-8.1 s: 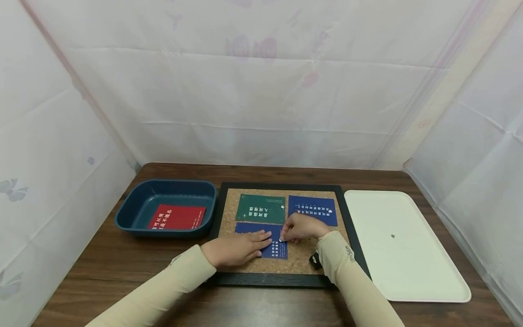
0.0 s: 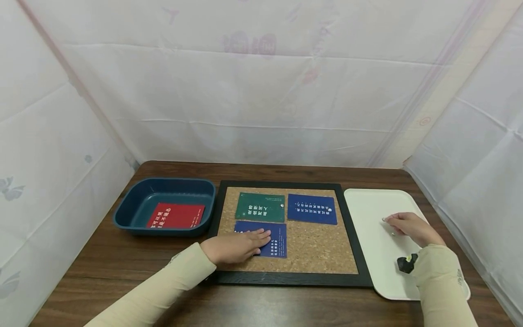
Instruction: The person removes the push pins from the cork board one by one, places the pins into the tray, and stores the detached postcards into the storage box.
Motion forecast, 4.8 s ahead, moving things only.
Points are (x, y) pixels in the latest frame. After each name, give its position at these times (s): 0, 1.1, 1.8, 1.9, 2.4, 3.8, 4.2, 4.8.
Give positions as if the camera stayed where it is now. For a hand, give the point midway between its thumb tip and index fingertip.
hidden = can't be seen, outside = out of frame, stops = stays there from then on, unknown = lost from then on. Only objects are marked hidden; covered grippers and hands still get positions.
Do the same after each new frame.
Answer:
right hand: (380, 223) (382, 228) (382, 228) (382, 227) (383, 224) (331, 202) (312, 207) (291, 221)

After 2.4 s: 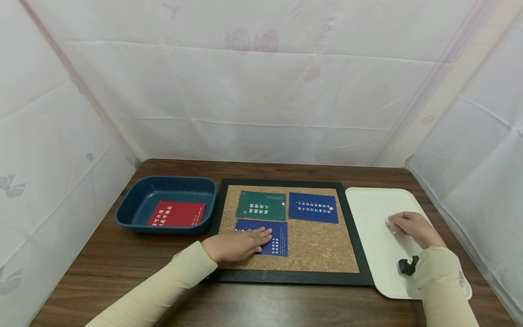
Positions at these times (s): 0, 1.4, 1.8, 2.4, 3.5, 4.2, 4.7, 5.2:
right hand: (384, 223) (333, 201) (314, 205) (292, 220) (281, 228) stops

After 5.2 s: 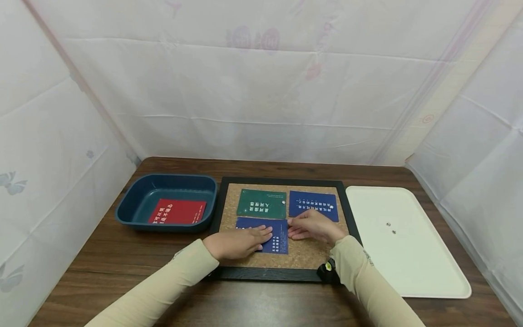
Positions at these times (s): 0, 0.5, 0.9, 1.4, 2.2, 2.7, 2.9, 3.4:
right hand: (281, 226) (279, 229) (277, 230) (276, 231) stops

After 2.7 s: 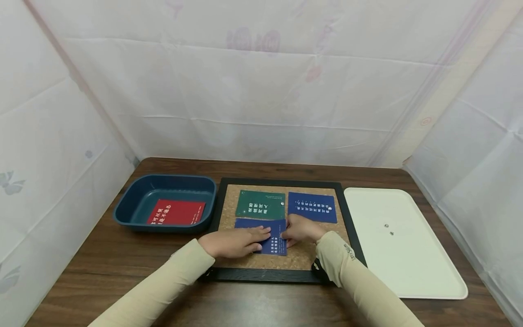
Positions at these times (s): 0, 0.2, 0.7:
left hand: (261, 241) (257, 232) (226, 197)

